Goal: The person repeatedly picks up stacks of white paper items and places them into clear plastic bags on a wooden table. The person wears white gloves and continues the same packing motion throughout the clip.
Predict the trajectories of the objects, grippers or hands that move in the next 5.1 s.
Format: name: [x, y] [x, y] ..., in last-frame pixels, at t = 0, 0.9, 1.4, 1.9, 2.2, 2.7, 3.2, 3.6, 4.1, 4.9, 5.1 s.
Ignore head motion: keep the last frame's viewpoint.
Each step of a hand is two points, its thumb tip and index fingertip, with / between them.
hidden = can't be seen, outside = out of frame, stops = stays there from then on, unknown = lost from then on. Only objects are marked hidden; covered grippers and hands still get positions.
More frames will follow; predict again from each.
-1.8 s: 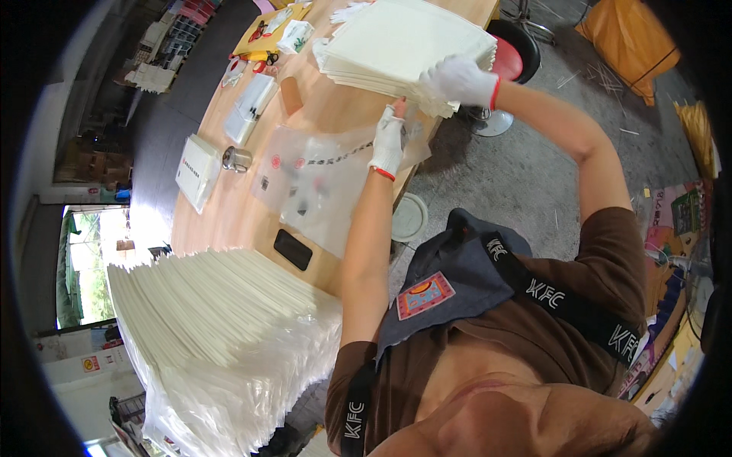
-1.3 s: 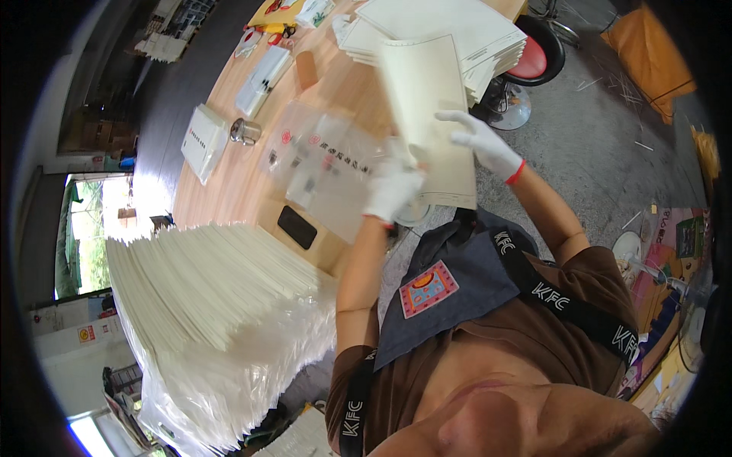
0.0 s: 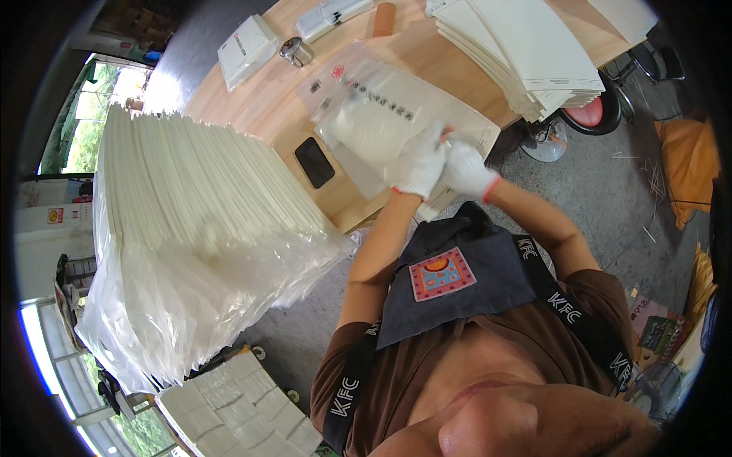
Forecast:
white paper booklet: [395, 143] [402, 155] [397, 153] [150, 216] [89, 242] hidden hidden hidden hidden hidden hidden
clear printed plastic bag: [383, 123] [403, 159] [400, 161] [186, 248] [104, 254] hidden hidden hidden hidden hidden hidden
clear printed plastic bag: hidden hidden hidden hidden [380, 140] [380, 140] [380, 128] [376, 118] [376, 121] [428, 113] [396, 107]
left hand: [449, 144]/[454, 131] [395, 242]/[388, 249] [386, 225]/[386, 233] [123, 365]/[106, 346] [100, 358]/[98, 352] [404, 177]/[398, 167] [390, 133]/[391, 138] [337, 97]/[338, 97] [371, 118]/[367, 113] [479, 178]/[488, 164] [423, 134]/[422, 124]
right hand: [434, 165]/[434, 147] [480, 208]/[489, 208] [465, 176]/[462, 176] [282, 95]/[276, 115] [122, 164]/[154, 161] [377, 119]/[384, 137] [419, 143]/[417, 154] [423, 136]/[430, 141] [401, 125]/[410, 122] [421, 140]/[421, 134] [499, 104]/[505, 90]

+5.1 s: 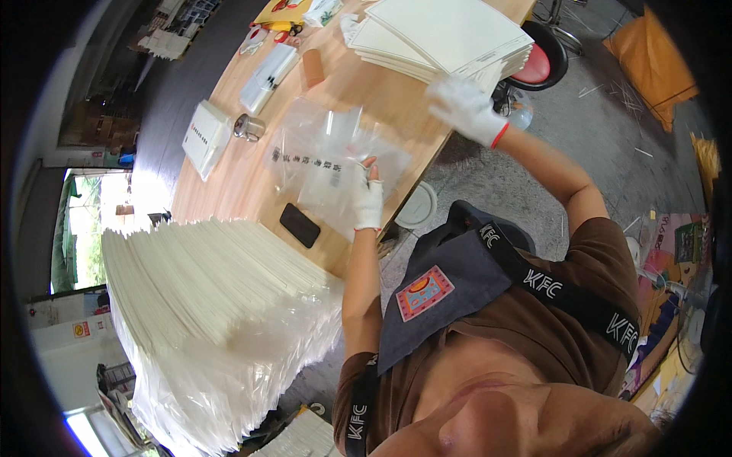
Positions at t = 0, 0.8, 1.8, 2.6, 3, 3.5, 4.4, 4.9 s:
white paper booklet: [452, 32] [432, 118] [385, 175] [366, 199] [371, 205] [359, 196] [142, 299] hidden
clear printed plastic bag: [332, 162] [325, 155] [322, 196] [337, 192] [359, 213] [355, 207] [150, 313] hidden
left hand: [378, 166]/[375, 157] [393, 142]/[393, 130] [408, 210]/[407, 195] [377, 254]/[372, 253] [411, 280]/[407, 283] [372, 262]/[374, 259] [202, 436]/[190, 437] [399, 186]/[390, 182]
right hand: [434, 107]/[435, 92] [479, 108]/[476, 100] [408, 165]/[400, 158] [443, 179]/[445, 172] [475, 221]/[480, 215] [431, 190]/[430, 191] [146, 302]/[172, 295] [381, 154]/[380, 164]

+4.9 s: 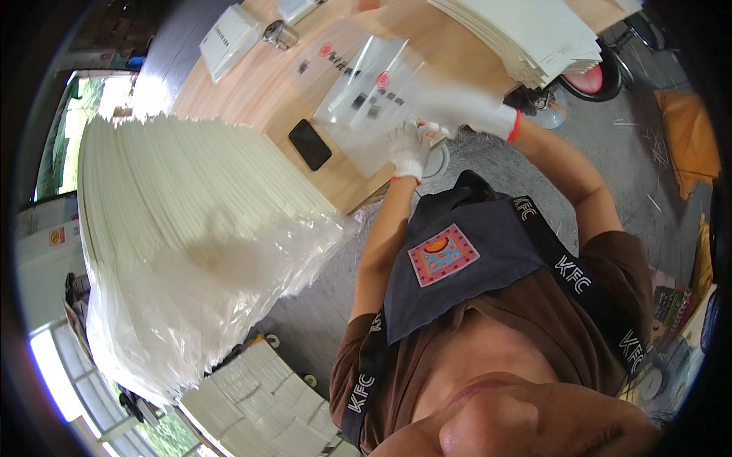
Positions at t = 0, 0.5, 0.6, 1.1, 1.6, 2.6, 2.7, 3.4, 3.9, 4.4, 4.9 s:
white paper booklet: [535, 29] [535, 29] [535, 29] [535, 29] [535, 29] [492, 74] [502, 72] [450, 112] [400, 89] [399, 127] [393, 132]
clear printed plastic bag: [377, 109] [384, 105] [388, 102] [385, 101] [425, 85] [378, 69] [408, 93] [360, 121] [374, 83] [385, 112] [393, 138]
left hand: [427, 135]/[419, 128] [428, 127]/[423, 125] [424, 123]/[420, 124] [359, 86]/[353, 79] [477, 141]/[482, 134] [455, 94]/[457, 84] [479, 115]/[463, 79] [448, 155]/[446, 124] [473, 123]/[484, 111] [390, 191]/[387, 188] [404, 220]/[400, 220]
right hand: [429, 95]/[424, 105] [462, 130]/[462, 144] [452, 127]/[451, 139] [444, 107]/[446, 109] [419, 116]/[416, 111] [532, 93]/[521, 82] [507, 96]/[498, 82] [485, 128]/[484, 125] [425, 126]/[418, 109] [470, 134]/[473, 122] [494, 174]/[499, 171]

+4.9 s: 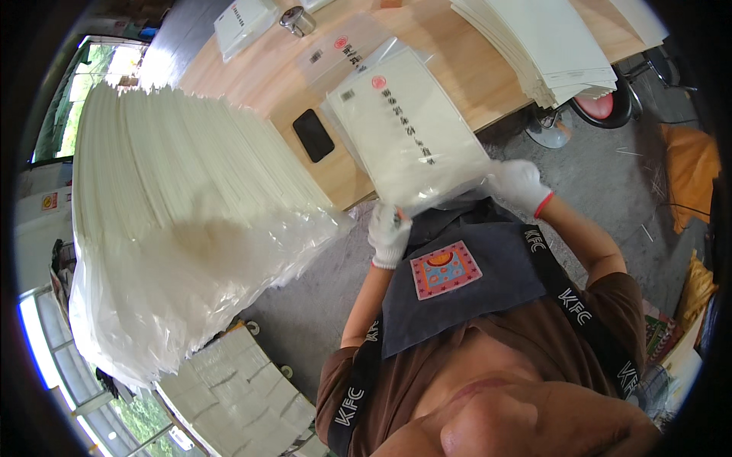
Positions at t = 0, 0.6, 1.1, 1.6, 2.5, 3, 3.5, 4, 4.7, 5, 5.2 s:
white paper booklet: [408, 131] [393, 113] [35, 246] hidden hidden hidden hidden hidden hidden hidden hidden
clear printed plastic bag: [409, 137] [397, 125] [49, 264] hidden hidden hidden hidden hidden hidden hidden hidden
white paper booklet: [551, 40] [551, 40] [551, 40] [551, 40] [551, 40] [551, 40] [551, 40] [551, 40] [557, 37] [555, 50] [523, 84]
clear printed plastic bag: hidden hidden [395, 108] [395, 108] [374, 89] [378, 91] [386, 87] [423, 93] [421, 84] [418, 80] [407, 67]
left hand: [404, 221]/[401, 221] [394, 170]/[386, 177] unknown
right hand: [499, 187]/[504, 185] [456, 154]/[444, 157] [96, 140]/[130, 146] [328, 59]/[336, 53] [382, 68]/[380, 53] [463, 154]/[457, 152] [409, 107]/[412, 117] [439, 129]/[439, 126] [548, 94]/[556, 81] [535, 105]/[543, 101] [554, 117]/[549, 109]

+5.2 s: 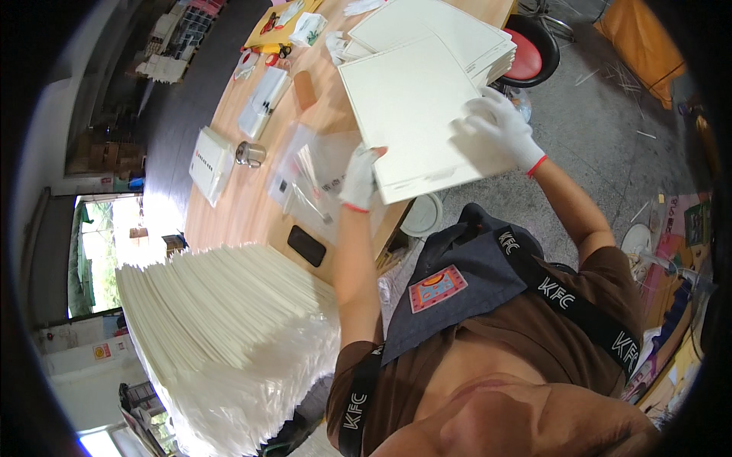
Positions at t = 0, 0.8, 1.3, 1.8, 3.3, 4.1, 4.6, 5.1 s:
white paper booklet: [423, 120] [414, 136] [354, 183] [369, 174] [364, 195] [149, 386] hidden hidden
clear printed plastic bag: [326, 174] [336, 205] [283, 224] [318, 181] [375, 203] [160, 391] hidden hidden
clear printed plastic bag: hidden hidden hidden [295, 235] [295, 235] [295, 235] [295, 235] [305, 209]
left hand: [386, 146]/[392, 137] [403, 177]/[385, 154] [308, 210]/[287, 190] [402, 205]/[408, 184] [387, 276]/[391, 278] outside [382, 273]/[375, 269] [363, 197]/[363, 202]
right hand: [467, 126]/[461, 120] [439, 149]/[439, 140] [426, 171]/[423, 163] [393, 167]/[383, 167] [452, 178]/[454, 180] [152, 345]/[175, 340] [344, 200]/[360, 206] [405, 202]/[410, 212]

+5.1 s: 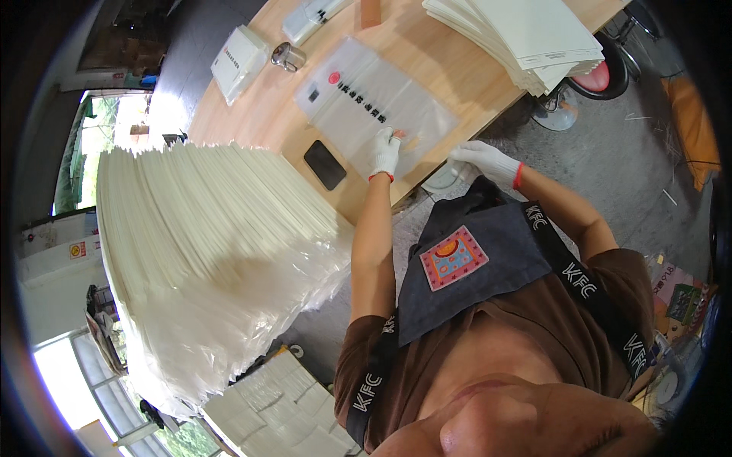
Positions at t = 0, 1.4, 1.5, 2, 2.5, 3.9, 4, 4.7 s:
white paper booklet: [538, 29] [538, 29] [538, 29] [524, 19] [496, 83] [437, 125] [420, 110] [413, 148]
clear printed plastic bag: [372, 112] [500, 102] [477, 100] [367, 101] [355, 111] [303, 160] [330, 128] [383, 142]
left hand: [402, 132]/[399, 137] [498, 174]/[512, 163] [496, 168]/[506, 158] [457, 110]/[460, 100] [465, 93]/[467, 87] [449, 171]/[455, 152] [463, 152]/[477, 131] [411, 214]/[406, 211]
right hand: [452, 150]/[451, 162] [423, 133]/[423, 124] [426, 132]/[426, 123] [521, 68]/[524, 57] [541, 96]/[529, 87] [446, 99]/[444, 108] [436, 105]/[434, 105] [499, 160]/[502, 153]

